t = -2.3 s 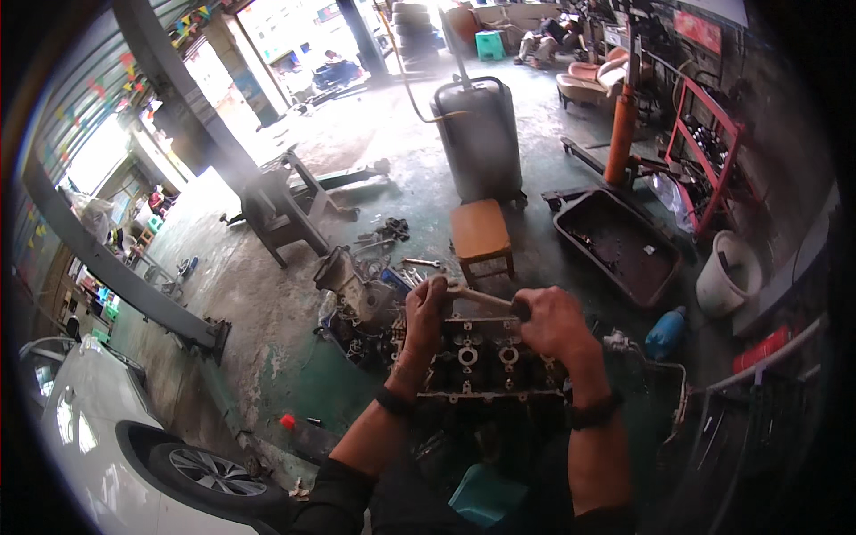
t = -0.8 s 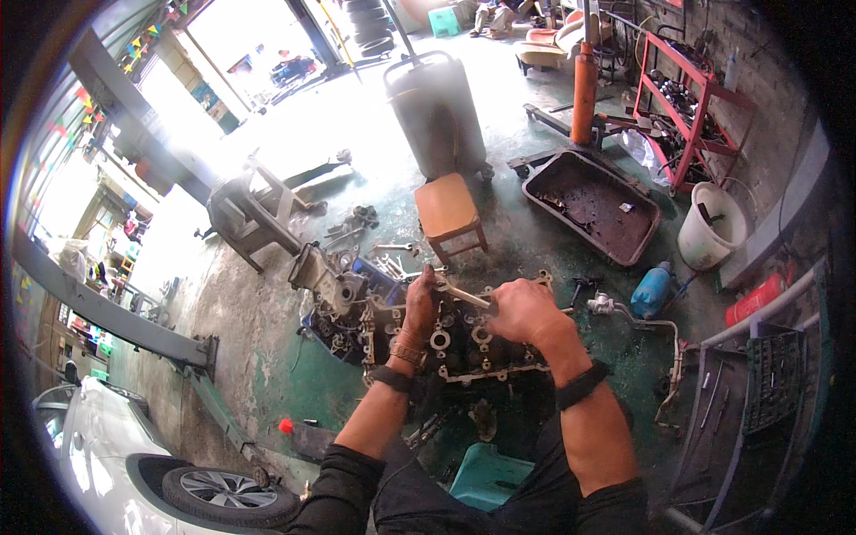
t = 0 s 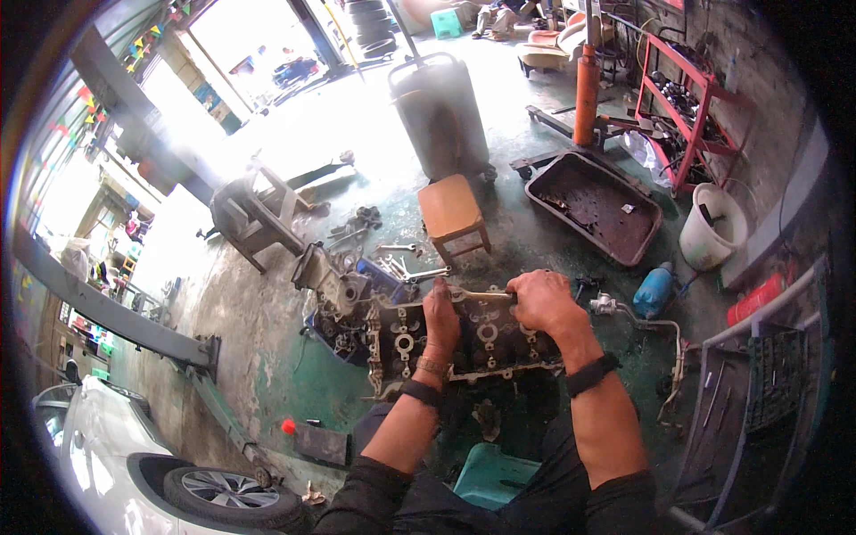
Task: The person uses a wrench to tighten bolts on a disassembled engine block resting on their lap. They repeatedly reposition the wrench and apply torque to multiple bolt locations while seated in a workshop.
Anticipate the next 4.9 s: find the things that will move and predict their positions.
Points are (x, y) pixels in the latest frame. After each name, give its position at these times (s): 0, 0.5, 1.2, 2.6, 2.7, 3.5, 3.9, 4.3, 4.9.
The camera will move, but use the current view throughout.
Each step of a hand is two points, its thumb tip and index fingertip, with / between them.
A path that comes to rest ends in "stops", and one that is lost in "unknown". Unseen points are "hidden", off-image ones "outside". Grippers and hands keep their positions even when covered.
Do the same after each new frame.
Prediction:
ratchet wrench with black grip and socket extension: (495, 296) (491, 292) (493, 293) (516, 290) (515, 281) (515, 280) (515, 279) (511, 277) (507, 266)
left hand: (435, 279)/(446, 300) (429, 276)/(445, 299) (445, 271)/(454, 291) (461, 270)/(474, 287) (460, 269)/(474, 286) (465, 271)/(479, 288) (465, 271)/(480, 288) (464, 273)/(479, 288) (468, 289)/(478, 293)
right hand: (517, 310)/(511, 296) (512, 302)/(506, 292) (515, 311)/(511, 303) (546, 273)/(546, 278) (544, 271)/(542, 275) (538, 271)/(537, 272) (535, 268)/(536, 268) (532, 262)/(535, 262) (513, 244)/(527, 243)

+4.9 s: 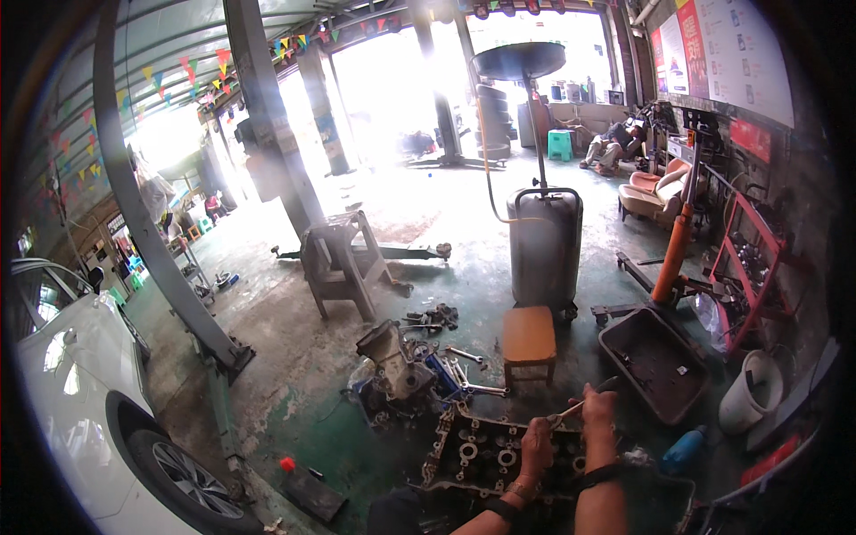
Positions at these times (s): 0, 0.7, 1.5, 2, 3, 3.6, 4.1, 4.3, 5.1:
ratchet wrench with black grip and socket extension: (578, 407) (545, 389) (577, 403) (571, 408) (566, 426) (560, 423) (558, 411) (560, 413) (557, 420)
left hand: (544, 420)/(548, 424) (546, 427)/(547, 425) (558, 428)/(551, 422) (551, 431)/(552, 422) (543, 427)/(543, 416) (540, 427)/(542, 421) (536, 407)/(539, 405) (538, 408)/(540, 406) (536, 416)/(538, 415)
right hand: (587, 388)/(597, 390) (539, 389)/(544, 379) (587, 392)/(591, 392) (579, 413)/(582, 391) (570, 437)/(575, 429) (570, 432)/(571, 425) (563, 423)/(570, 413) (564, 424)/(572, 416) (564, 429)/(569, 422)

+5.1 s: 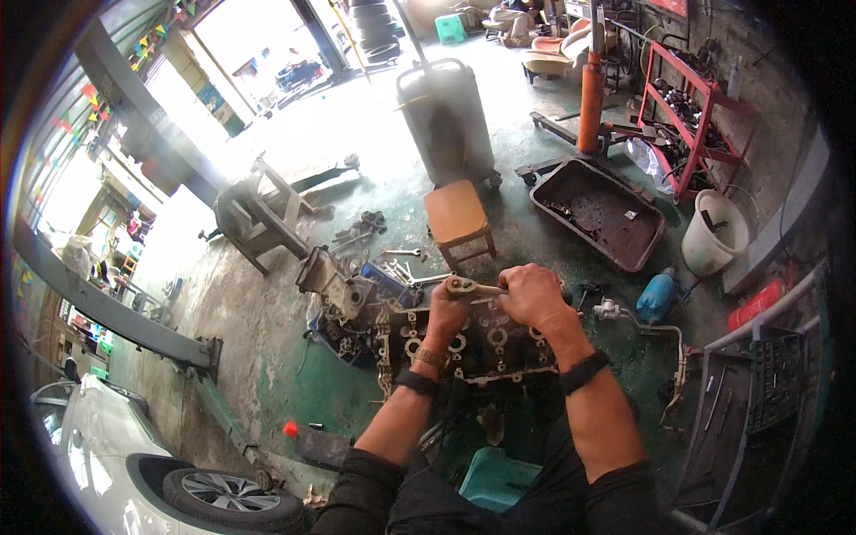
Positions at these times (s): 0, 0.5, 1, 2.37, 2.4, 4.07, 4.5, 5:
ratchet wrench with black grip and socket extension: (494, 290) (496, 284) (510, 281) (520, 291) (520, 290) (491, 292) (485, 295) (491, 298)
left hand: (471, 292)/(473, 290) (479, 297)/(481, 290) (485, 287)/(487, 285) (491, 298)/(496, 292) (490, 297)/(495, 293) (460, 287)/(457, 284) (456, 286)/(454, 282) (467, 287)/(461, 283)
right hand: (503, 298)/(507, 289) (513, 287)/(511, 280) (523, 290)/(526, 277) (533, 293)/(535, 282) (531, 296)/(534, 285) (498, 307)/(502, 294) (495, 306)/(500, 294) (503, 306)/(506, 297)

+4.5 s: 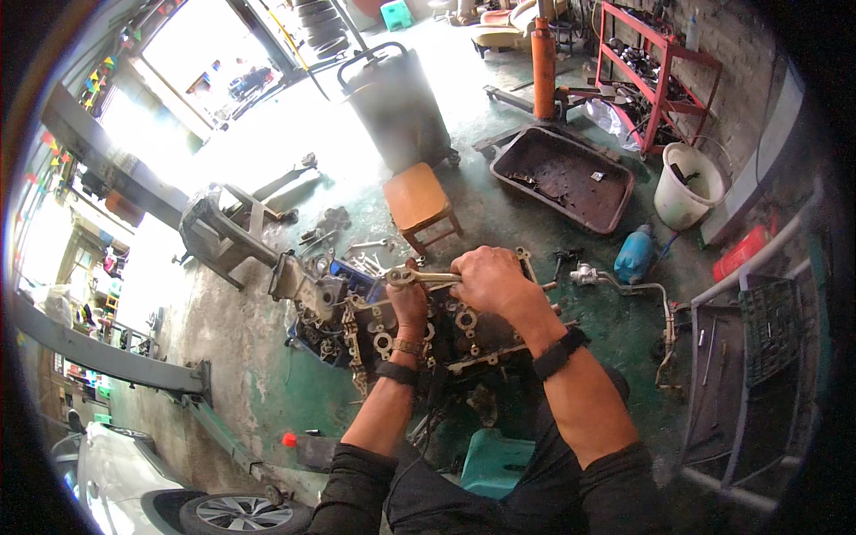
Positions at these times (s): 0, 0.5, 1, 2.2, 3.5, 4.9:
ratchet wrench with black grip and socket extension: (448, 278) (455, 281) (458, 278) (478, 265) (478, 257) (472, 263)
left hand: (419, 273)/(417, 269) (429, 272)/(424, 269) (427, 278)/(431, 286) (445, 279)/(448, 279) (444, 272)/(450, 272) (441, 286)/(442, 278)
right hand: (457, 290)/(462, 276) (466, 288)/(468, 278) (474, 282)/(475, 273) (486, 265)/(493, 244) (490, 265)/(501, 245) (486, 265)/(492, 247)

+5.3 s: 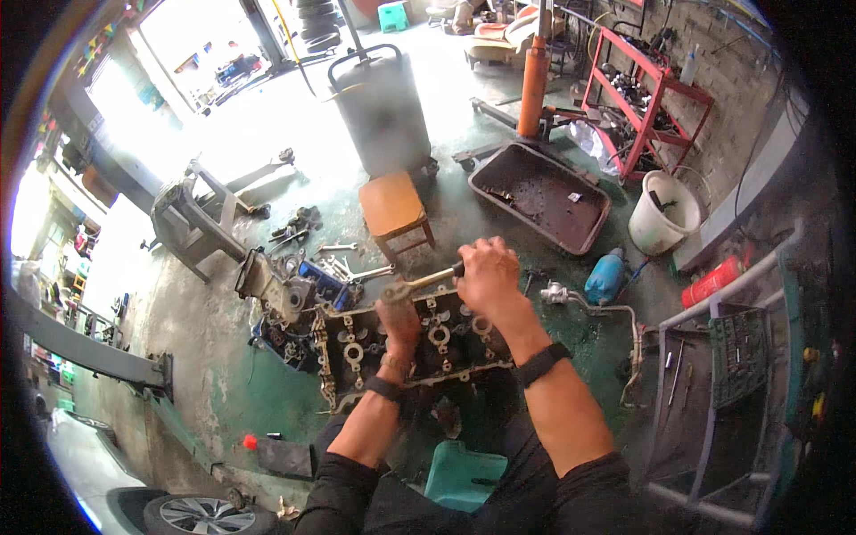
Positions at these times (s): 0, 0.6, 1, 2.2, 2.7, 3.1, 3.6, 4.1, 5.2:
ratchet wrench with black grip and socket extension: (441, 276) (431, 271) (446, 250) (441, 241) (437, 244) (435, 246) (430, 249) (436, 249) (427, 254)
left hand: (403, 289)/(400, 281) (393, 267)/(397, 273) (408, 287)/(396, 266) (416, 320)/(415, 320) stops
right hand: (461, 279)/(466, 257) (444, 283)/(450, 266) (439, 264)/(450, 255) (426, 254)/(437, 246) (424, 256)/(433, 247) (421, 258)/(432, 247) (424, 260)/(433, 250) (428, 259)/(438, 248) (422, 265)/(433, 253)

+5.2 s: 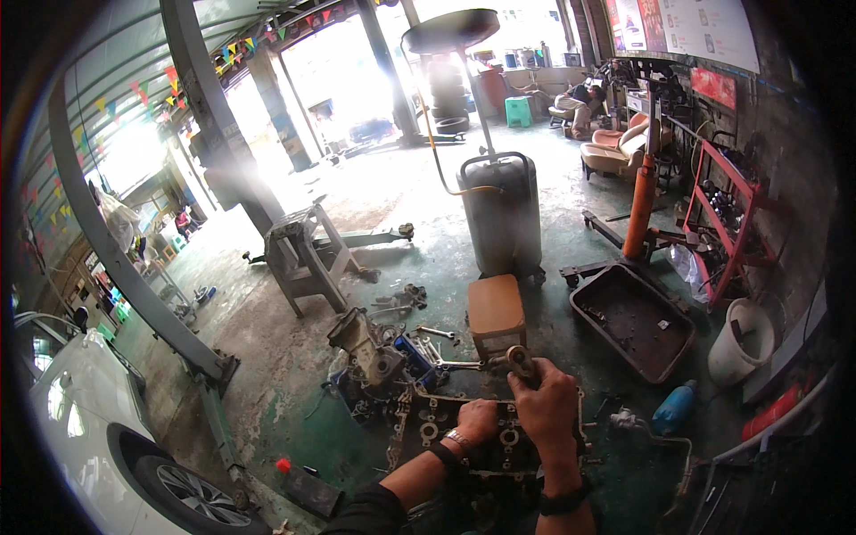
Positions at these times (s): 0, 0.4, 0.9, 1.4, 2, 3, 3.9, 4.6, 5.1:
ratchet wrench with black grip and socket extension: (523, 366) (524, 367) (515, 380) (501, 391) (511, 391) (504, 398) (530, 394) (564, 383) (547, 370)
left hand: (496, 418)/(493, 417) (494, 418)/(493, 415) (494, 428)/(490, 421) (487, 439)/(486, 430) (489, 440)/(488, 429) (486, 437)/(485, 429) (519, 368)/(515, 381) (522, 368)/(524, 385) (518, 382)/(517, 394)
right hand: (516, 375)/(528, 367) (516, 377)/(528, 368) (509, 392)/(521, 381) (494, 401)/(505, 391) (500, 402)/(514, 391) (507, 407)/(515, 400) (515, 419)/(525, 402) (578, 391)/(595, 361) (555, 363)/(586, 339)

